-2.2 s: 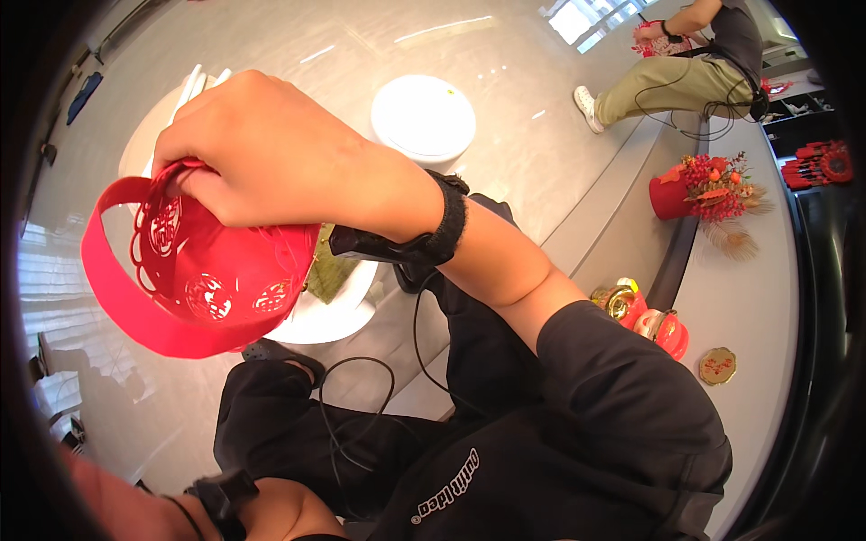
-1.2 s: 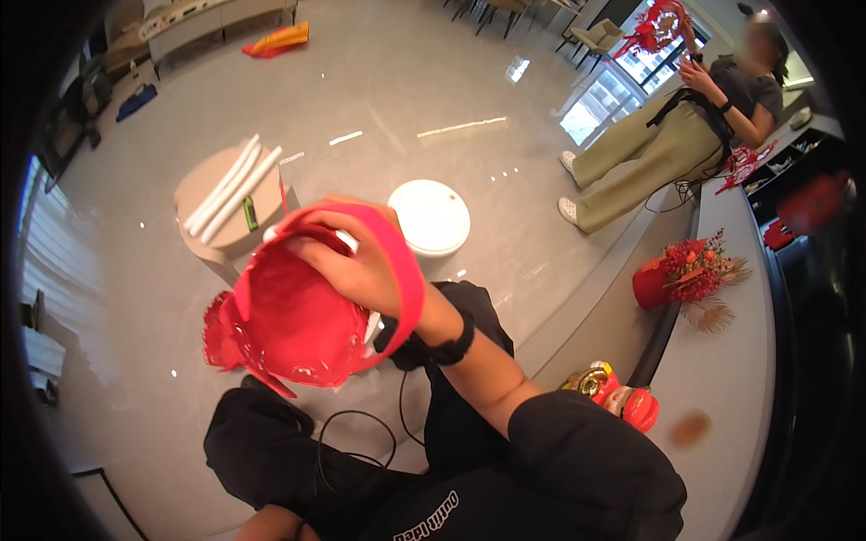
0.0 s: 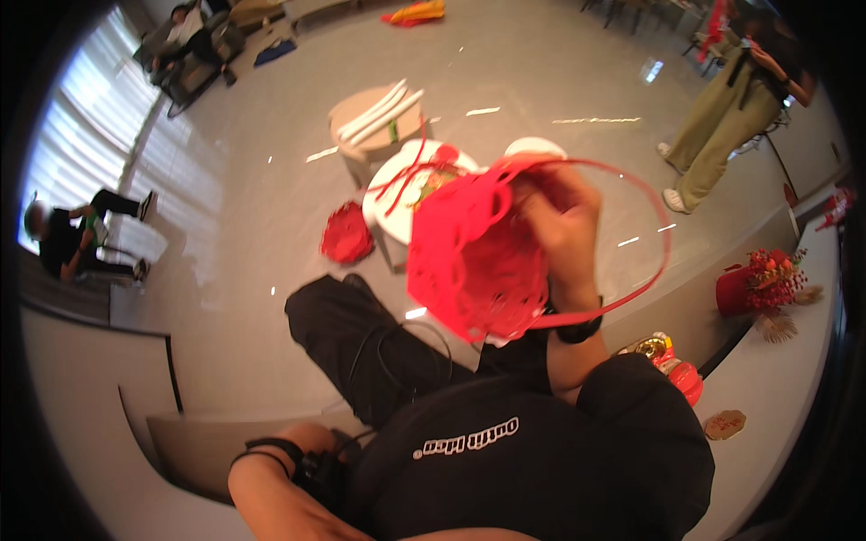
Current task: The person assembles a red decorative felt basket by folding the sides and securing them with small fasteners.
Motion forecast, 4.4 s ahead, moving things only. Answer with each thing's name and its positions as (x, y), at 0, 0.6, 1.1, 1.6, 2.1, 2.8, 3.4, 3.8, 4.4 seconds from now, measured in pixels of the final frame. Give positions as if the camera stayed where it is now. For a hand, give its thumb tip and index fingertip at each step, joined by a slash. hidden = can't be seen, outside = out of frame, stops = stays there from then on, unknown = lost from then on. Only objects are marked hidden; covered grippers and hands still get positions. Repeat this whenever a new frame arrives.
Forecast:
red felt basket with handle: (480, 257) (509, 177) (467, 147) (474, 145) (432, 141) (397, 169) (404, 141) (389, 131) (415, 145)
left hand: outside outside (319, 206)/(337, 213) (353, 143)/(364, 143) (355, 135)/(372, 130) (375, 141)/(369, 138) (316, 115)/(344, 114) (371, 140)/(362, 114) (371, 132)/(370, 130)
right hand: (512, 186)/(506, 165) (539, 117)/(537, 103) (462, 83)/(458, 78) (477, 82)/(474, 77) (439, 107)/(442, 98) (396, 134)/(390, 118) (423, 107)/(422, 101) (406, 112)/(409, 79) (414, 100)/(415, 94)

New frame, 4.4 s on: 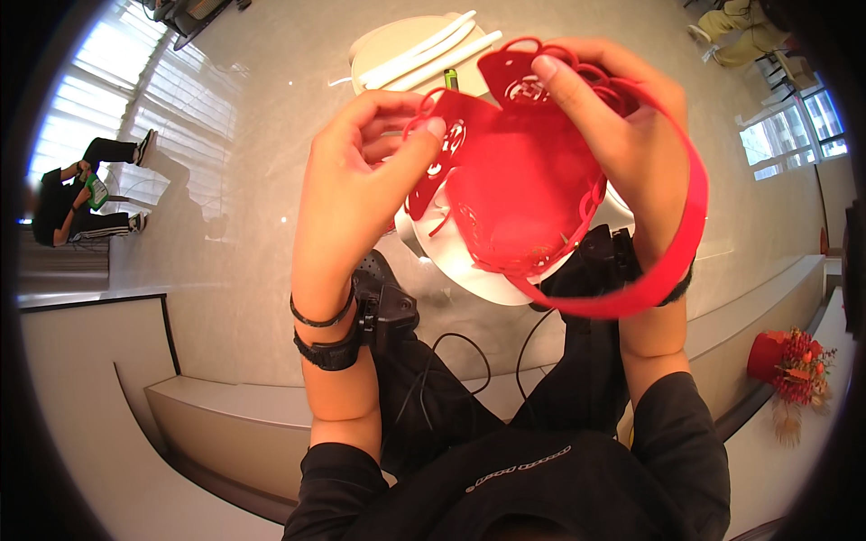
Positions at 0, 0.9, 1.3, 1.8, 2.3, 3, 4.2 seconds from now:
red felt basket with handle: (521, 169) (512, 209) (507, 210) (507, 208) (495, 198) (500, 206) (492, 195)
left hand: (427, 117)/(424, 107) (450, 113)/(456, 114) (456, 116)/(462, 119) (475, 132)/(473, 118) (466, 135)/(465, 113) (472, 138)/(468, 121) (454, 122)/(449, 104)
right hand: (541, 71)/(540, 57) (505, 135)/(505, 120) (490, 131)/(502, 115) (492, 112)/(505, 111) (495, 109)/(513, 111) (490, 110)/(504, 105) (519, 108)/(510, 83)

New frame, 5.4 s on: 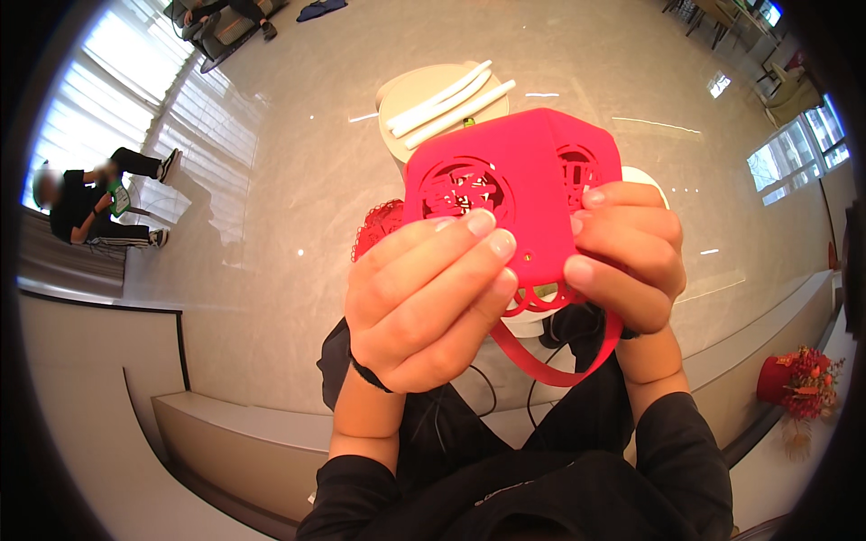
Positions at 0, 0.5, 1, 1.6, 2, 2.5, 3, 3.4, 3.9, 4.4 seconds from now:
red felt basket with handle: (514, 196) (525, 200) (532, 208) (531, 199) (526, 189) (431, 177) (561, 165) (540, 251) (477, 233) (446, 219)
left hand: (499, 274)/(506, 270) (520, 298)/(534, 286) (533, 316)/(525, 298) (524, 290)/(544, 273) (455, 235)/(443, 209) (310, 156)/(292, 151) (533, 283)/(536, 271) (531, 289)/(453, 104) (465, 192)/(453, 187) (444, 172)/(433, 166)
right hand: (544, 268)/(553, 259) (569, 265)/(592, 275) (572, 258)/(596, 259) (572, 268)/(599, 246) (556, 237)/(559, 212) (581, 220)/(637, 84) (603, 159)/(567, 114) (559, 284)/(575, 265) (551, 211)/(541, 207) (555, 233)/(551, 214)

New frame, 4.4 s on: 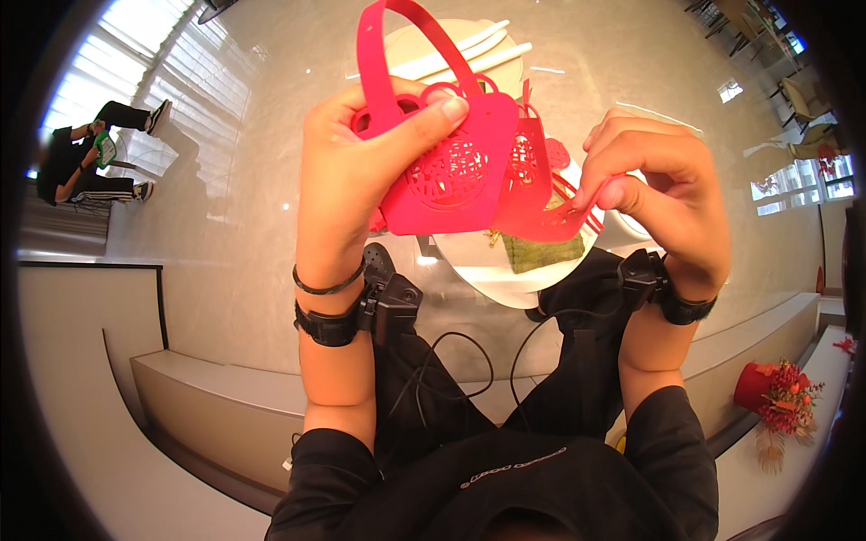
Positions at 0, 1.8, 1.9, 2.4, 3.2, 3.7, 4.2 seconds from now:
red felt basket with handle: (460, 165) (527, 190) (528, 192) (529, 197) (517, 202) (505, 200) (422, 111)
left hand: (464, 112)/(449, 106) (506, 149)/(509, 142) (504, 145)/(510, 143) (504, 154)/(507, 155) (517, 170)/(501, 166) (521, 176)/(501, 170) (410, 94)/(404, 89)
right hand: (584, 196)/(579, 175) (559, 150)/(561, 120) (560, 147)/(562, 117) (560, 148)/(563, 116) (545, 161)/(551, 157) (534, 154)/(546, 146) (557, 91)/(563, 76)

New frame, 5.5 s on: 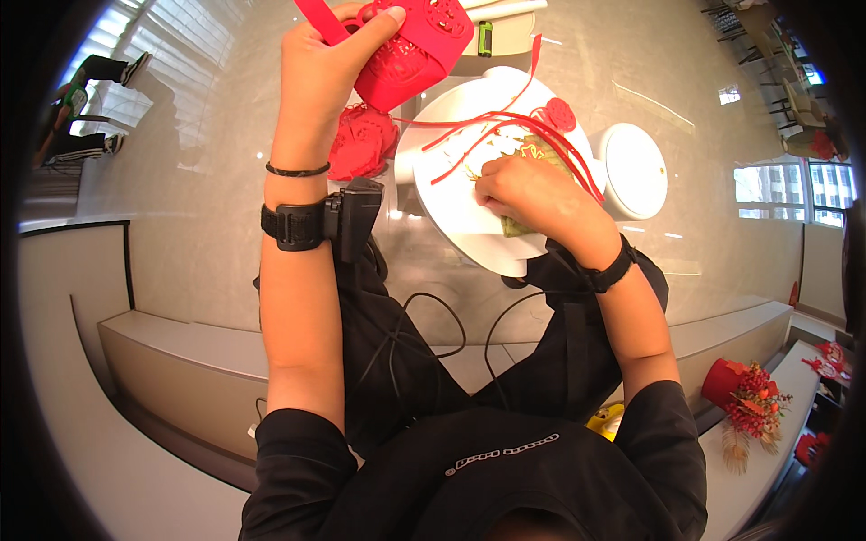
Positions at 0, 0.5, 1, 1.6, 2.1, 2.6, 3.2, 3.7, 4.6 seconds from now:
red felt basket with handle: (410, 51) (427, 52) (471, 70) (477, 72) (480, 58) (486, 44) (486, 39) (496, 35) (487, 13)
small gold fastener: hidden (466, 190) (525, 64) (501, 64) (513, 60) (521, 52) (517, 61) (532, 62) (553, 58)
left hand: (390, 14)/(390, 14) (421, 29)/(416, 36) (472, 52)/(467, 55) (491, 63)/(484, 59) (496, 61)/(487, 51) (500, 66)/(490, 50) (500, 69)/(489, 51) (512, 73)/(507, 58) (516, 71)/(517, 62)
right hand: (496, 203)/(494, 197) (486, 190)/(475, 182) (537, 72)/(528, 53) (513, 77)/(515, 60) (521, 73)/(522, 52) (537, 66)/(540, 48) (525, 75)/(533, 64) (534, 75)/(550, 65) (557, 64)/(573, 40)

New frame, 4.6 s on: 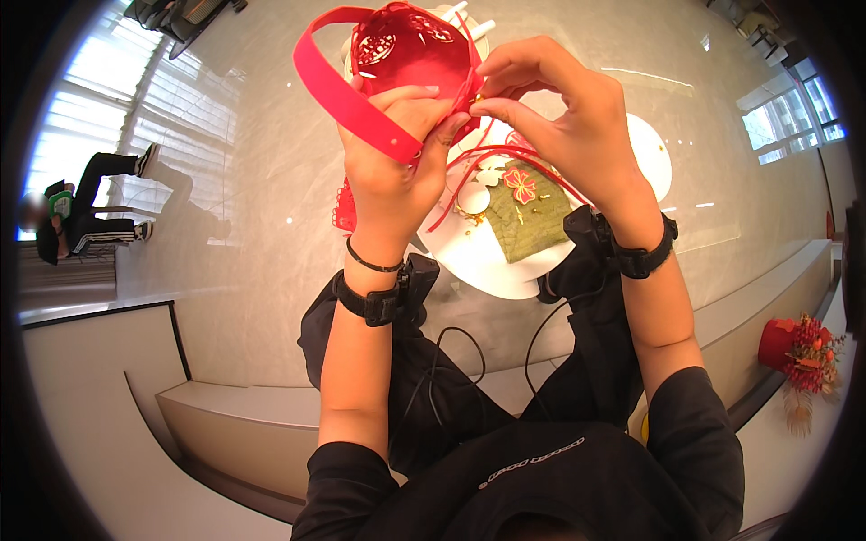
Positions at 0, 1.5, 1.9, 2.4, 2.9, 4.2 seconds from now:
red felt basket with handle: (413, 74) (423, 65) (412, 63) (408, 57) (404, 63) (431, 46)
left hand: (458, 117)/(453, 110) (433, 108)/(424, 100) (438, 115)/(432, 105) (410, 137)/(427, 113) (423, 129)/(432, 110) (444, 128)/(456, 106)
right hand: (485, 100)/(488, 73) (465, 105)/(477, 89) (463, 110)/(473, 83) (482, 111)/(486, 101) (475, 118)/(462, 94) (506, 96)/(509, 88)

